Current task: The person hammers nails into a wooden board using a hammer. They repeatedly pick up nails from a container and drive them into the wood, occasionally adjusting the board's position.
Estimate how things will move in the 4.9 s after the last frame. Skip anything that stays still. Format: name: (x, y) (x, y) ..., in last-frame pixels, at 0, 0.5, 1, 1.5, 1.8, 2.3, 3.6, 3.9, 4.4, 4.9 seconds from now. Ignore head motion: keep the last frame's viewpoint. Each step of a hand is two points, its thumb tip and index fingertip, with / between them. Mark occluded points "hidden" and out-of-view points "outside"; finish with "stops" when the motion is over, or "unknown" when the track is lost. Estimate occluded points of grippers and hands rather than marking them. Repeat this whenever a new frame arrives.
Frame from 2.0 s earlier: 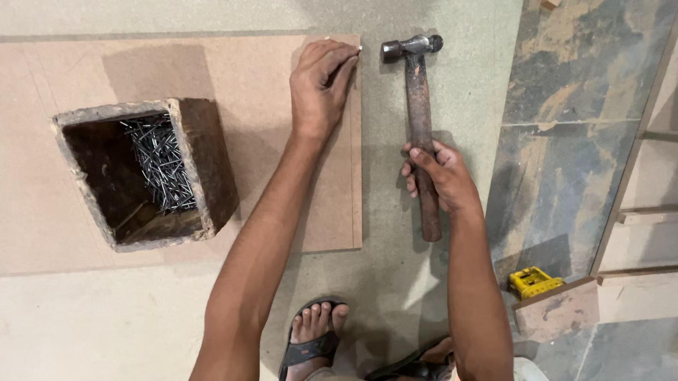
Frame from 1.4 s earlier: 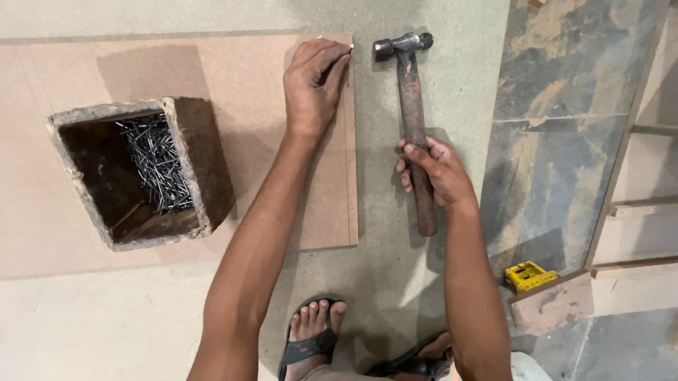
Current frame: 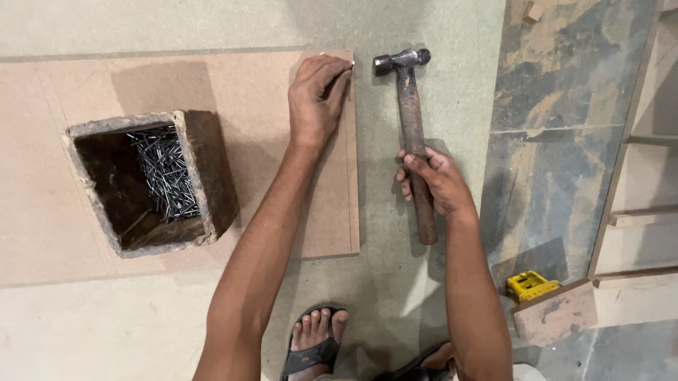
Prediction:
ball-peen hammer with wooden handle: (412, 127) (411, 127) (411, 128) (411, 127) (411, 130) (414, 134) (411, 108) (401, 119) (398, 114) (404, 105)
right hand: (406, 158)/(402, 155) (406, 160)/(401, 156) (406, 160)/(402, 156) (406, 160)/(401, 155) (411, 156)/(402, 156) (413, 158)/(402, 158) (422, 169)/(443, 144) (410, 159)/(426, 148) (407, 163)/(423, 149) (411, 162)/(428, 144)

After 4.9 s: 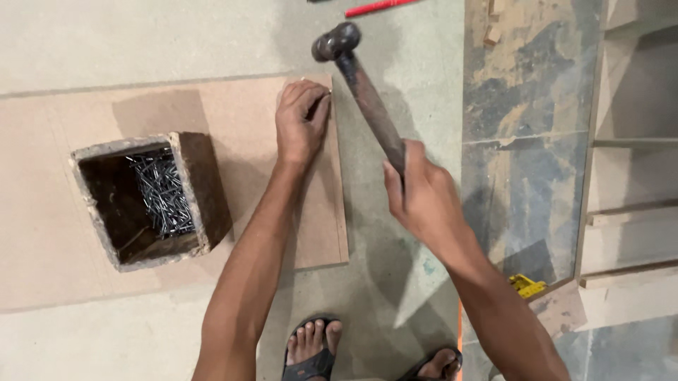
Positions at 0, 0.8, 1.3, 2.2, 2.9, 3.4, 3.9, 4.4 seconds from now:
ball-peen hammer with wooden handle: (377, 116) (368, 126) (371, 118) (370, 124) (383, 168) (401, 173) (413, 190) (403, 197)
left hand: (327, 98)/(325, 93) (325, 98)/(323, 91) (325, 95)/(323, 92) (322, 98)/(318, 94) (314, 150)/(315, 129) (203, 165)/(206, 157) (222, 217)/(226, 213) (363, 207)/(360, 201)
right hand: (389, 166)/(402, 149) (383, 164)/(397, 154) (382, 170)/(398, 148) (377, 164)/(391, 156) (377, 187)/(380, 195) (390, 186)/(391, 193) (400, 194)/(400, 201) (392, 205)/(393, 210)

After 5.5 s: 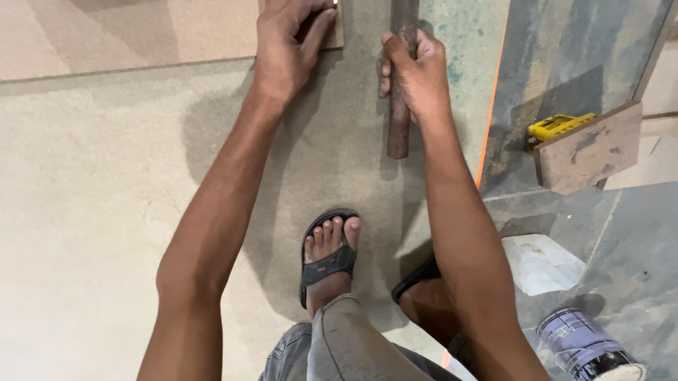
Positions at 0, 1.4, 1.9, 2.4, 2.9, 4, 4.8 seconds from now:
ball-peen hammer with wooden handle: (403, 37) (401, 41) (400, 41) (401, 38) (419, 81) (429, 151) (387, 115)
small steel nail: (335, 3) hidden hidden hidden (323, 44) (312, 74) (314, 76)
left hand: (329, 11)/(326, 6) (329, 8)/(323, 28) (328, 9)/(319, 31) (331, 6)/(321, 25) (326, 39)/(319, 35) (316, 70)/(311, 60) (315, 66)/(310, 59)
right hand: (385, 35)/(390, 49) (385, 34)/(388, 47) (384, 34)/(388, 47) (394, 31)/(390, 38) (428, 141)/(453, 110) (414, 207)/(446, 176) (397, 174)/(418, 149)

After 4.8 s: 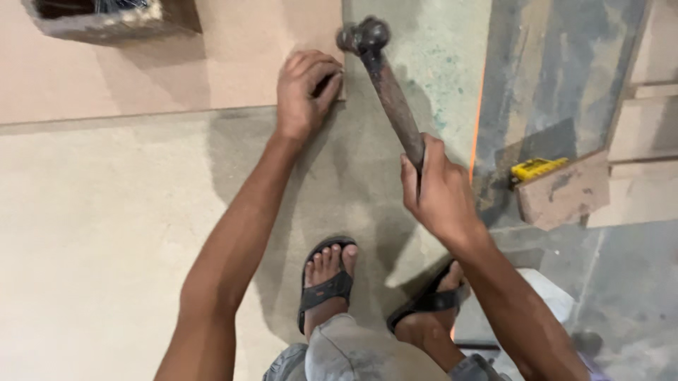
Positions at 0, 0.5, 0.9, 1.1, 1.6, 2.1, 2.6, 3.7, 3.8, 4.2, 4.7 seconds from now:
ball-peen hammer with wooden handle: (396, 111) (399, 107) (382, 110) (475, 168) (463, 149) (388, 103) (324, 52) (336, 48) (354, 36) (436, 8) (367, 3)
rough box of nails: (111, 17) (111, 17) (111, 17) (111, 17) (111, 17) (111, 17) (111, 17) (58, 43) (32, 26) outside outside
small steel nail: (341, 71) (333, 68) (336, 73) (339, 64) (339, 63) (339, 67) (509, 70) stops
left hand: (336, 77)/(333, 71) (333, 77)/(331, 71) (335, 75)/(333, 67) (334, 74)/(333, 67) (335, 71)/(333, 66) (339, 68)/(337, 62) (228, 73)/(228, 59) (78, 37)/(68, 25) (57, 27)/(47, 10) outside outside
right hand: (403, 163)/(422, 140) (408, 166)/(428, 144) (397, 153)/(412, 137) (415, 183)/(428, 177) (420, 175)/(428, 171) (389, 146)/(400, 137) (309, 64)/(326, 47) (319, 80)/(352, 42) (339, 74)/(374, 36) (419, 40)/outside (351, 36)/outside

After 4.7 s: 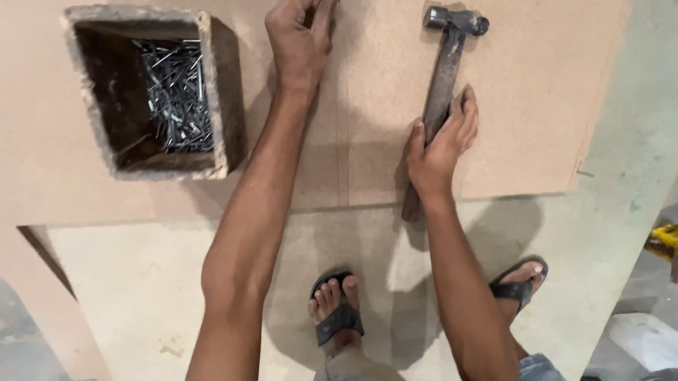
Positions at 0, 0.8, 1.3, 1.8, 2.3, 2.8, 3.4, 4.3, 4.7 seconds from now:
ball-peen hammer with wooden handle: (439, 101) (439, 99) (433, 107) (425, 84) (406, 39) (406, 37) (441, 38) (462, 38) (418, 34)
left hand: (334, 2)/(333, 3) outside/(342, 15) (344, 1)/(342, 1) (346, 2)/outside outside outside outside outside outside
right hand: (420, 126)/(456, 99) (419, 127)/(453, 99) (424, 132)/(415, 118) (422, 122)/(430, 111) (416, 91)/(433, 86) (416, 92)/(435, 78) (428, 100)/(450, 76) (432, 97)/(450, 82) (415, 94)/(432, 74)

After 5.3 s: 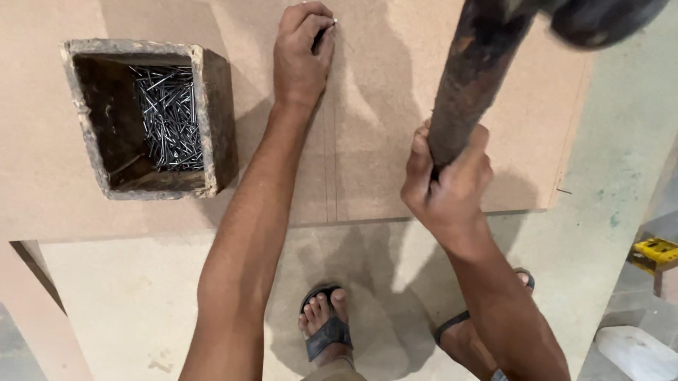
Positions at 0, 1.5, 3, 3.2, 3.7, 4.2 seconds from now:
ball-peen hammer with wooden handle: (471, 79) (405, 119) (389, 136) (389, 146) stops
small steel nail: hidden hidden (305, 148) (327, 140) (329, 111) (329, 105)
left hand: (332, 27)/(328, 20) (156, 70)/(157, 58) (306, 159)/(306, 153) (324, 144)/(321, 139) (325, 113)/(326, 106) (324, 111)/(326, 104)
right hand: (416, 134)/(434, 120) (389, 137)/(390, 136) (377, 139)/(380, 142) (377, 145)/(377, 151) (373, 153)/(372, 159) (372, 152)/(374, 160)

